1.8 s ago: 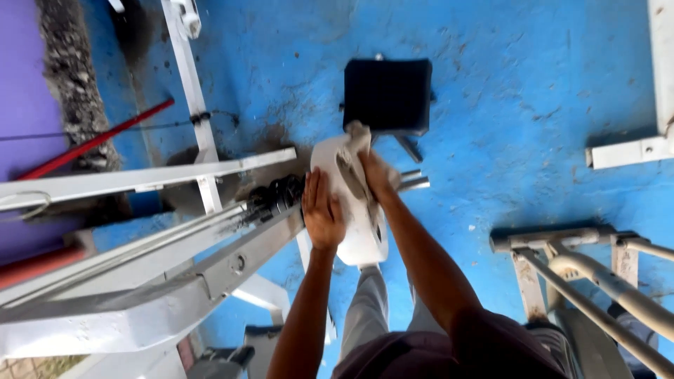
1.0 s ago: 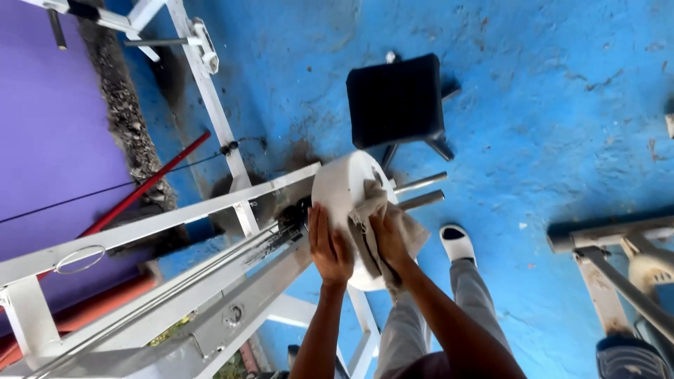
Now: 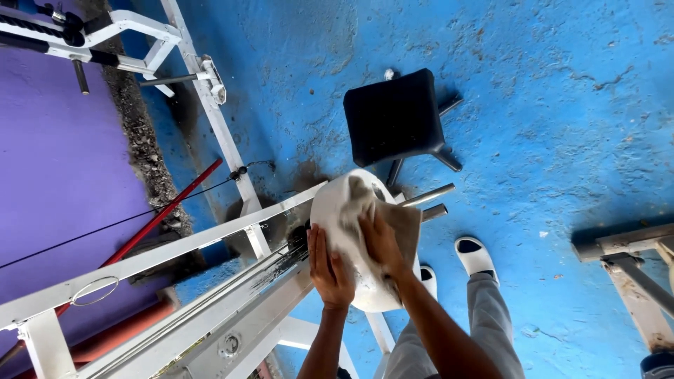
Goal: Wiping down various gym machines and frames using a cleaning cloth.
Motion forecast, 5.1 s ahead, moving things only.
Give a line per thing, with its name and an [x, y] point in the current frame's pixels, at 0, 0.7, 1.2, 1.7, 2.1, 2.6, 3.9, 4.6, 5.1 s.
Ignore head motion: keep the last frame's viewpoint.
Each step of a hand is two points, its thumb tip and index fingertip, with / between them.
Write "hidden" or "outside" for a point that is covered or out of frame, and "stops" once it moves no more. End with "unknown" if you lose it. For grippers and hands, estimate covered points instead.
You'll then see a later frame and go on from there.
beige cleaning cloth: [377, 221] [420, 275] [415, 261] [352, 200] [389, 227] [415, 264] [376, 179] [373, 186] [425, 264]
left hand: [333, 251]/[324, 229] [335, 250]/[325, 226] [333, 243]/[324, 221] [335, 243]/[326, 220] [338, 241]/[327, 218] stops
right hand: [356, 215]/[362, 210] [428, 271]/[418, 264] [395, 253]/[394, 251] [353, 189]/[358, 180] [380, 235]/[371, 234] [419, 281]/[411, 272] [378, 176]/[371, 179] [386, 187]/[382, 185] [423, 273]/[420, 263]

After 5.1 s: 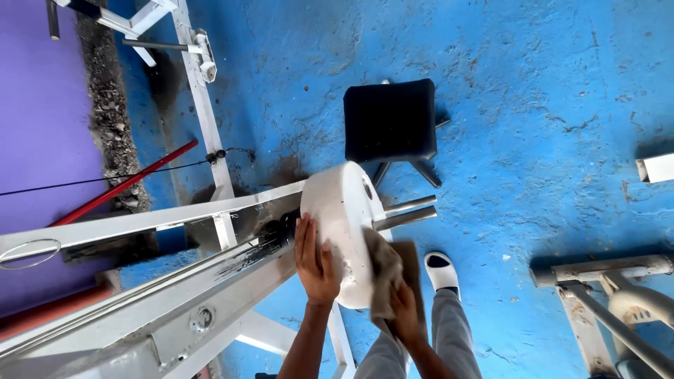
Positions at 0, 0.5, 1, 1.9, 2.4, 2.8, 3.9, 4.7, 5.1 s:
beige cleaning cloth: [392, 276] [406, 271] [335, 232] [345, 185] [327, 195] [336, 215] [334, 208] [369, 277] [368, 267]
left hand: [325, 244]/[317, 220] [330, 250]/[322, 224] [303, 308]/[308, 268] [328, 173]/[314, 158] [303, 174]/[301, 160] [309, 209]/[309, 196] [331, 223]/[314, 202] [349, 251]/[353, 237] [347, 264]/[358, 256]
right hand: [390, 284]/[388, 274] [418, 272]/[407, 265] [319, 256]/[318, 226] [388, 189]/[379, 181] [375, 187]/[365, 178] [359, 195]/[359, 170] [358, 213]/[343, 193] [342, 209]/[330, 205] [355, 219]/[342, 210]

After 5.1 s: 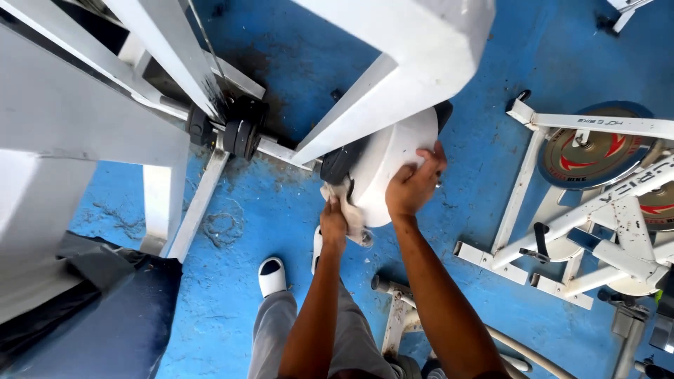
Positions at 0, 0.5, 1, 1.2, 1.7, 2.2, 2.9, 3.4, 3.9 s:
beige cleaning cloth: [345, 211] [376, 232] [598, 74] [341, 56] outside [365, 53] [381, 52] [336, 78] [339, 83]
left hand: [337, 196]/[336, 197] [353, 228]/[372, 215] [646, 130]/[581, 37] outside outside outside outside outside outside
right hand: [414, 167]/[418, 153] [422, 195]/[433, 185] [378, 172]/[499, 71] [255, 23]/outside [205, 29]/outside [400, 82]/[397, 42] [365, 88]/[361, 86] [328, 83]/[316, 87] [337, 80]/[325, 73]

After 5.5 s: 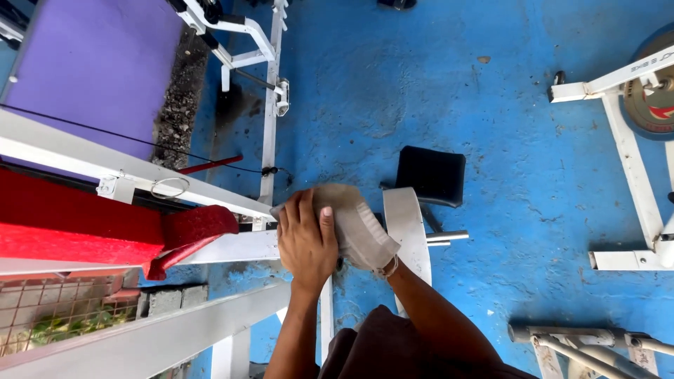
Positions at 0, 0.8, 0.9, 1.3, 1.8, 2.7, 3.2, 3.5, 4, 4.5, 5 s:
beige cleaning cloth: [350, 221] [371, 234] [364, 228] [370, 235] [358, 241] [406, 336] outside outside outside outside outside
left hand: [329, 208]/[315, 190] [343, 209]/[324, 199] [343, 210]/[325, 199] [338, 211]/[321, 198] [335, 243]/[315, 212] [365, 346]/[360, 302] outside outside outside outside outside
right hand: [358, 215]/[341, 206] [355, 213]/[355, 221] [352, 215]/[355, 225] [347, 218]/[356, 236] [329, 221]/[338, 243] [446, 317]/[438, 325] outside outside outside outside outside

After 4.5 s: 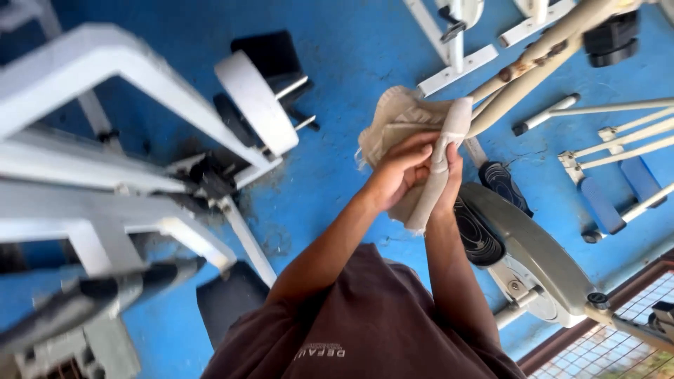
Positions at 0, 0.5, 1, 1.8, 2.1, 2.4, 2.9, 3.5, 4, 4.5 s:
beige cleaning cloth: [416, 153] [569, 96] outside outside outside outside hidden outside outside outside
left hand: [433, 151]/[444, 135] [505, 55]/[528, 43] outside outside outside outside outside outside [509, 1]/outside outside
right hand: [466, 148]/[434, 149] [599, 127]/[583, 96] outside outside unknown

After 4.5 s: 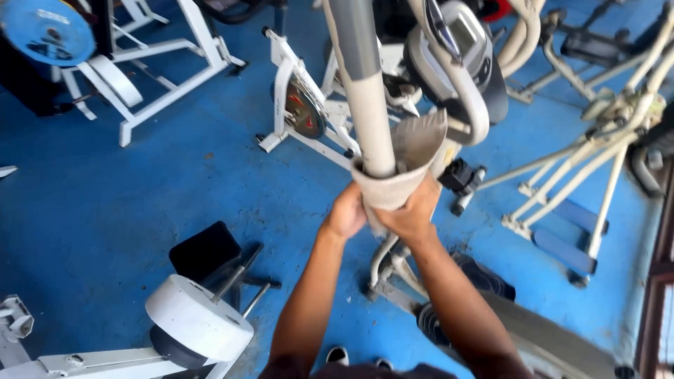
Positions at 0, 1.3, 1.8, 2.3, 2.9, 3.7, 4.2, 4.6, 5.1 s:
beige cleaning cloth: [396, 177] [436, 191] [427, 212] [418, 226] [443, 178] [429, 196] [430, 185] [430, 191] [427, 177]
left hand: [363, 178]/[383, 166] [469, 194]/[458, 155] [465, 207]/[459, 162] [454, 213]/[449, 176] [445, 173]/[444, 171] [455, 173]/[446, 173] [465, 170]/[451, 173] [460, 166]/[450, 172] [458, 168]/[450, 174]
right hand: [362, 194]/[396, 168] [425, 200]/[433, 178] [427, 242]/[414, 212] [416, 209]/[400, 207] [446, 184]/[435, 171] [432, 163]/[422, 165] [444, 161]/[427, 166] [434, 180]/[430, 168] [436, 171]/[423, 172]

